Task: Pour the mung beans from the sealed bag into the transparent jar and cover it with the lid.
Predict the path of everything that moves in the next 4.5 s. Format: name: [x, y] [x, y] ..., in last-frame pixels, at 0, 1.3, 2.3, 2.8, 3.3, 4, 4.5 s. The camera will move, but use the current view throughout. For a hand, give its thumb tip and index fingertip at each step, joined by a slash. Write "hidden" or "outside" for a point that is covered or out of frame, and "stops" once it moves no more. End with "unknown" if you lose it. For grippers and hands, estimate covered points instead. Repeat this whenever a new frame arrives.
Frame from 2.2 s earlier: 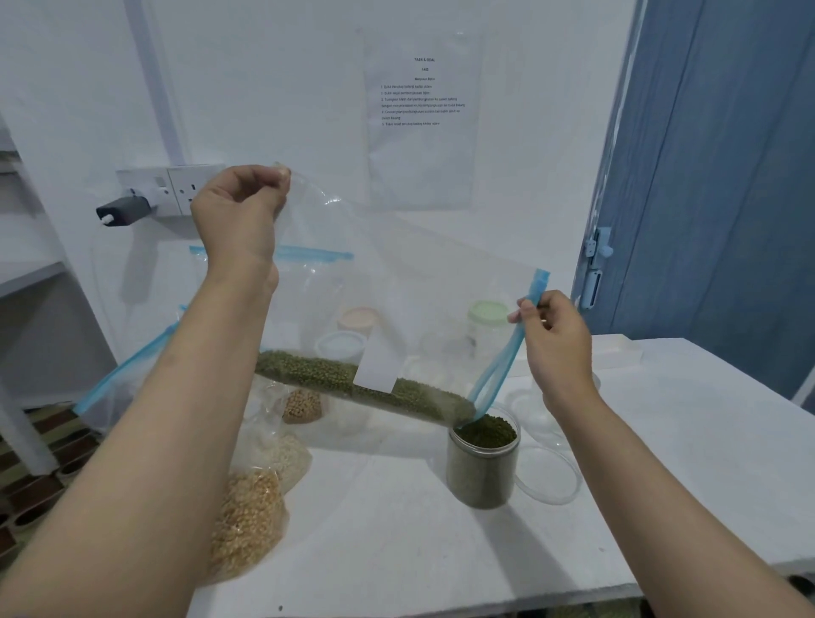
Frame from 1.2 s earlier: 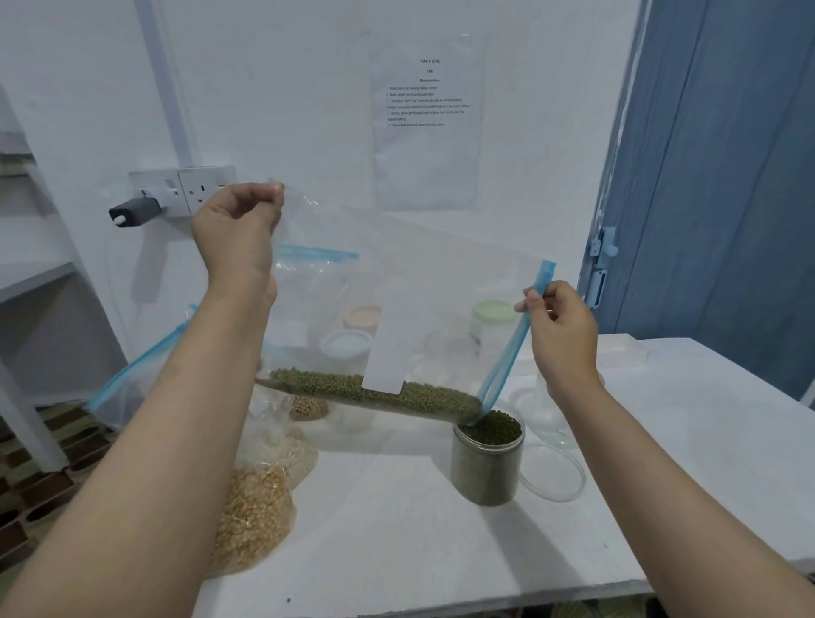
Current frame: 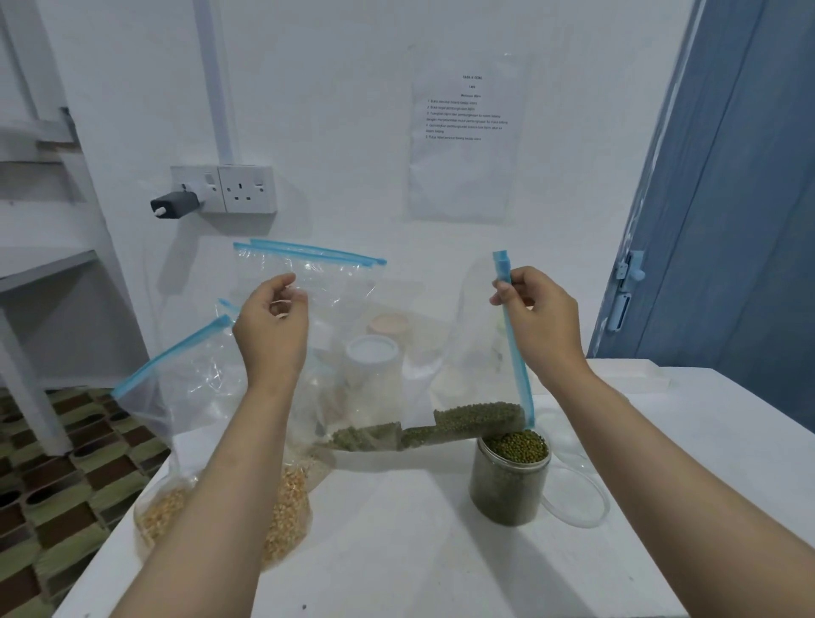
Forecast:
zip bag of mung beans: [410, 363] [424, 387] [411, 374] [404, 362] [404, 378] [404, 383] [401, 370]
left hand: [296, 292]/[297, 278] [447, 303]/[444, 312] [389, 290]/[389, 297] [336, 272]/[339, 279] [327, 290]/[331, 296] [323, 312]/[331, 316] [314, 303]/[322, 308]
right hand: [504, 280]/[495, 285] [469, 314]/[462, 311] [514, 374]/[509, 372] [495, 302]/[491, 303] [490, 314]/[492, 300] [489, 332]/[481, 337] [490, 317]/[479, 325]

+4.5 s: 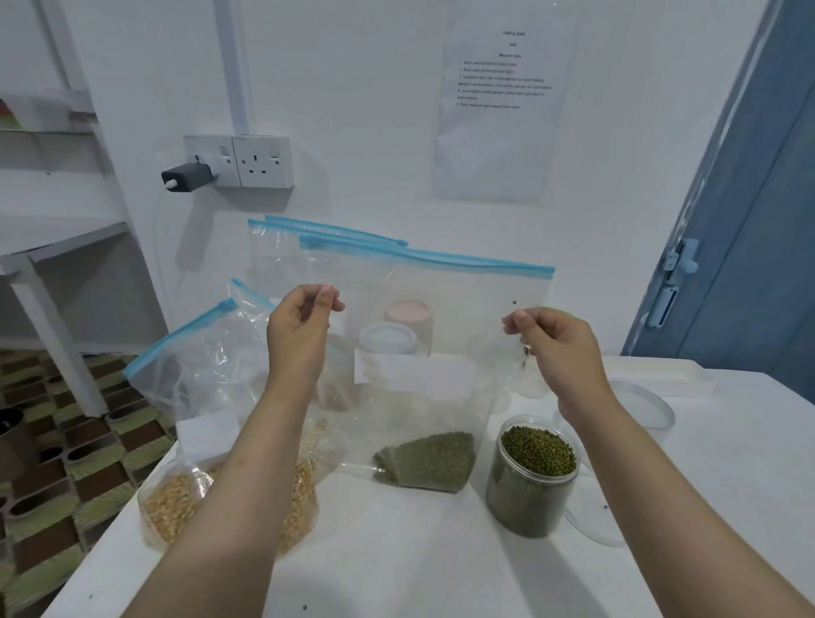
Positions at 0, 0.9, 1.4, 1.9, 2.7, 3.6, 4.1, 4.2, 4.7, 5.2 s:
zip bag of mung beans: [416, 366] [392, 357] [397, 371] stops
short transparent jar: [531, 482] [531, 482] [531, 482] [531, 482] [565, 481] [552, 478] stops
clear round lid: [596, 512] [596, 512] [596, 512] [596, 512] [602, 510] [624, 436] [591, 415] [589, 413] [548, 427] [557, 416]
left hand: [325, 289]/[334, 295] [310, 297]/[314, 304] [366, 340]/[335, 310] [490, 449]/[469, 412] [530, 451]/[516, 424] [503, 435]/[502, 420] [493, 423]/[518, 421] [493, 423]/[518, 422] [507, 430]/[510, 416] [503, 422]/[512, 411]
right hand: [520, 312]/[506, 320] [467, 304]/[459, 308] [466, 312]/[472, 301] [607, 443]/[595, 430] [602, 543]/[600, 466] [605, 469]/[634, 393] [586, 459]/[579, 382] [587, 458]/[575, 383] [592, 455]/[557, 418] [581, 437]/[571, 403]

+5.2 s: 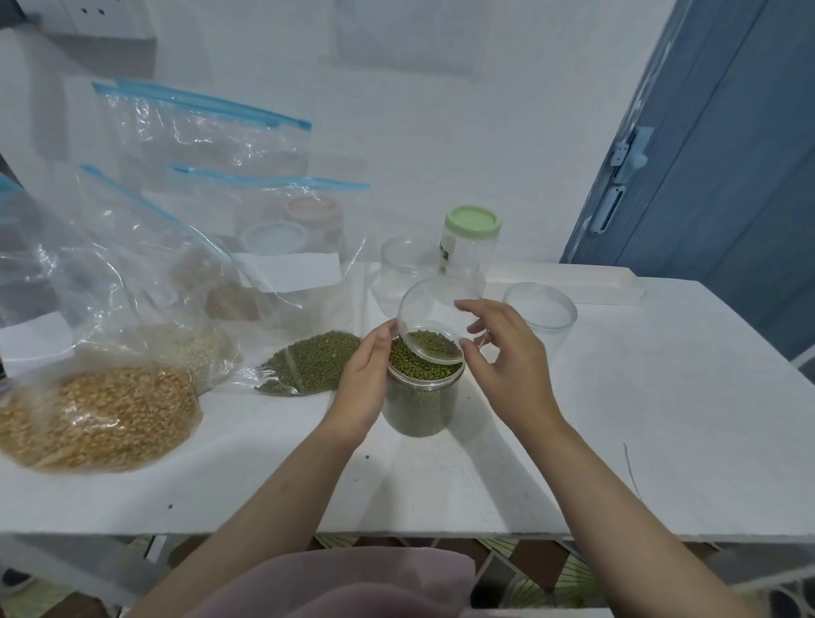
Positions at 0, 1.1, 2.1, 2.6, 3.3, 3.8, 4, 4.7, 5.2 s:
short transparent jar: [423, 385] [421, 386] [420, 384] [420, 383] [419, 384] [419, 385] [420, 385] [432, 339] [424, 319]
clear round lid: [439, 320] [430, 342] [423, 350] [425, 353] [422, 353] [423, 353] [425, 354] [433, 310] [421, 290]
left hand: [386, 327]/[404, 316] [390, 323]/[406, 317] [390, 336]/[407, 325] [405, 362]/[408, 334] [410, 402]/[411, 338] [417, 401]/[414, 336] [429, 395]/[419, 330] [447, 344]/[417, 297] [438, 317]/[406, 277]
right hand: [467, 341]/[457, 305] [471, 350]/[455, 331] [426, 384]/[437, 334] [474, 339]/[457, 336] [433, 375]/[426, 335] [429, 387]/[428, 339] [427, 387]/[432, 341] [479, 303]/[468, 277] [471, 239]/[478, 208]

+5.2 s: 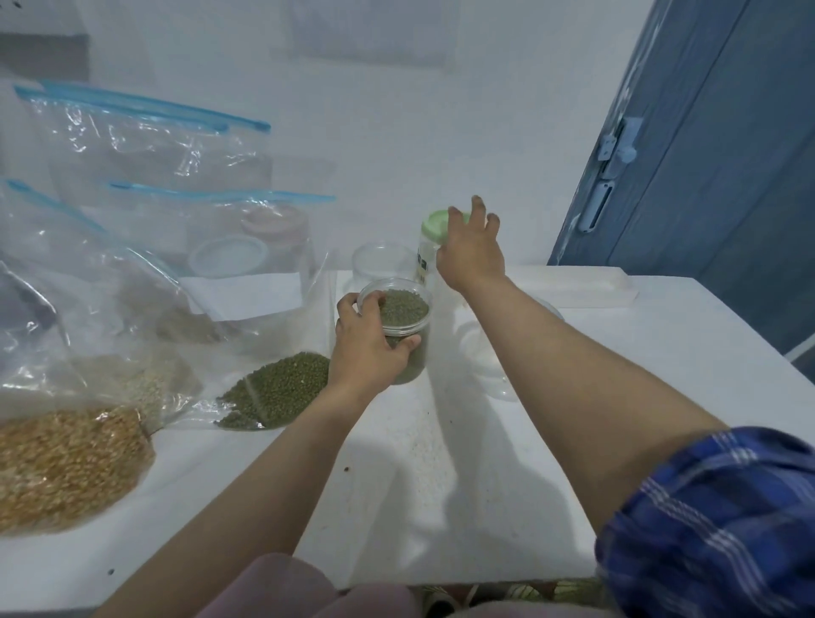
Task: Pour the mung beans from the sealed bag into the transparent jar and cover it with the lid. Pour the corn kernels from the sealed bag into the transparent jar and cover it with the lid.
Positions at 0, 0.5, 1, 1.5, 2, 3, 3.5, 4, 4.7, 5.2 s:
short transparent jar: [400, 338] [402, 337] [378, 341] stops
tall transparent jar with label: [434, 261] [448, 270] [468, 356] [429, 466] [429, 439] [424, 445] [412, 437] [413, 423] [413, 419] [392, 428]
green lid: [444, 226] [451, 230] [482, 265] [440, 397] [437, 376] [432, 376] [422, 363] [461, 314] [484, 443] [484, 443]
left hand: [415, 335]/[379, 292] [414, 336]/[379, 292] [431, 376]/[386, 306] [437, 456]/[415, 387] [428, 445]/[416, 376] [420, 450]/[410, 379] [417, 442]/[400, 350] [415, 445]/[403, 367] [406, 433]/[371, 361] [176, 246]/[141, 216]
right hand: [450, 247]/[456, 212] [430, 253]/[456, 235] [448, 311]/[497, 270] [421, 439]/[460, 394] [427, 418]/[462, 382] [476, 386]/[481, 346] [425, 403]/[439, 364] [472, 336]/[485, 328] [539, 393]/[532, 396] [325, 236]/[322, 247]

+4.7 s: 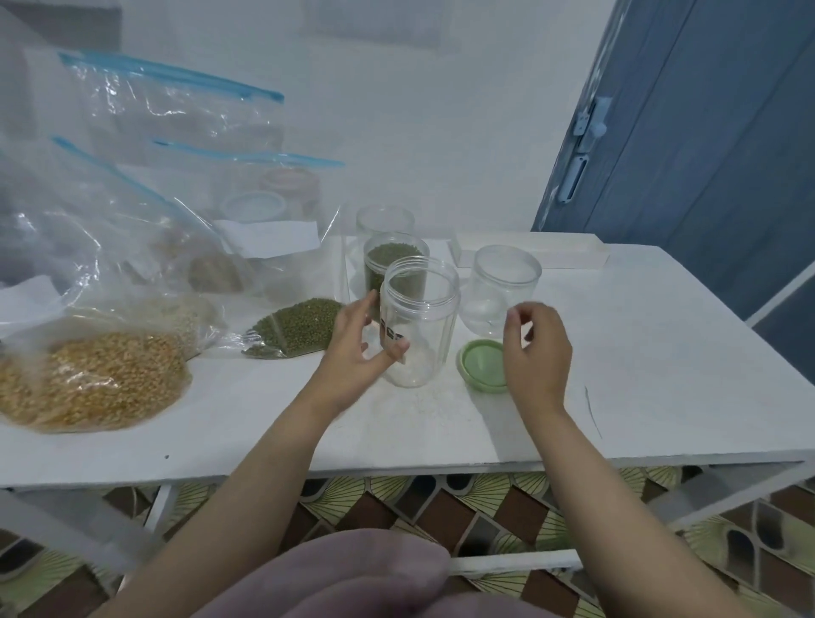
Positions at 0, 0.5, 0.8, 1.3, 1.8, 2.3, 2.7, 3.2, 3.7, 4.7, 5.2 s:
zip bag of mung beans: [265, 242] [265, 242] [265, 242] [260, 239] [224, 216] [262, 230] [273, 238] [280, 243] [293, 216] [298, 230] [287, 178]
left hand: [410, 338]/[379, 291] [220, 185]/[191, 160] [188, 185]/[133, 177] [161, 196]/[169, 195] [114, 142]/[134, 136] [187, 145]/[212, 145] [218, 183]/[223, 162] [172, 251]/[189, 256] [189, 206]/[196, 206] [189, 232]/[197, 235] [120, 98]/[128, 102]
right hand: [517, 314]/[511, 317] [344, 179]/[341, 190] [331, 183]/[349, 183] [325, 190]/[338, 174] [327, 139]/[345, 129] [333, 154]/[356, 148] [334, 127]/[331, 146] [340, 131]/[334, 143] [385, 113]/[376, 126] [384, 130]/[378, 138] [435, 100]/[428, 113]

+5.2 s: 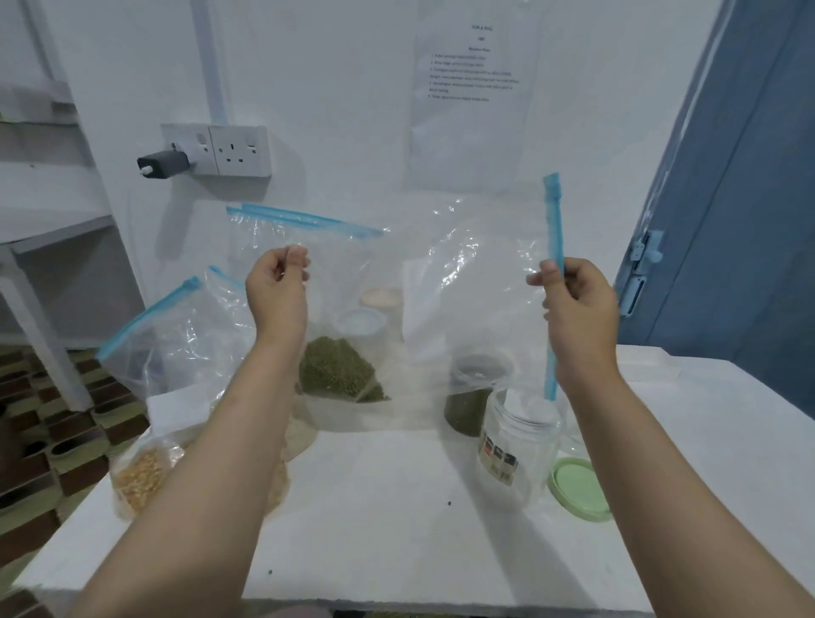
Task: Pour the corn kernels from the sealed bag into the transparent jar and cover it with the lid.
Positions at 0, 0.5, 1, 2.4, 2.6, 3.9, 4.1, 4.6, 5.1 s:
zip bag of mung beans: [424, 312] [431, 289] [443, 281] [445, 273] [448, 269] [455, 259] [456, 258] [456, 260] [450, 269]
left hand: [295, 249]/[303, 253] [301, 186]/[310, 192] [322, 149]/[331, 154] [331, 122]/[339, 122] [333, 122]/[344, 117] [361, 83]/[371, 78] [361, 79]/[373, 73] [363, 83]/[374, 78] [350, 100]/[362, 93]
right hand: [551, 257]/[541, 264] [577, 268]/[560, 270] [587, 271]/[572, 261] [588, 265]/[575, 253] [595, 263]/[580, 250] stops

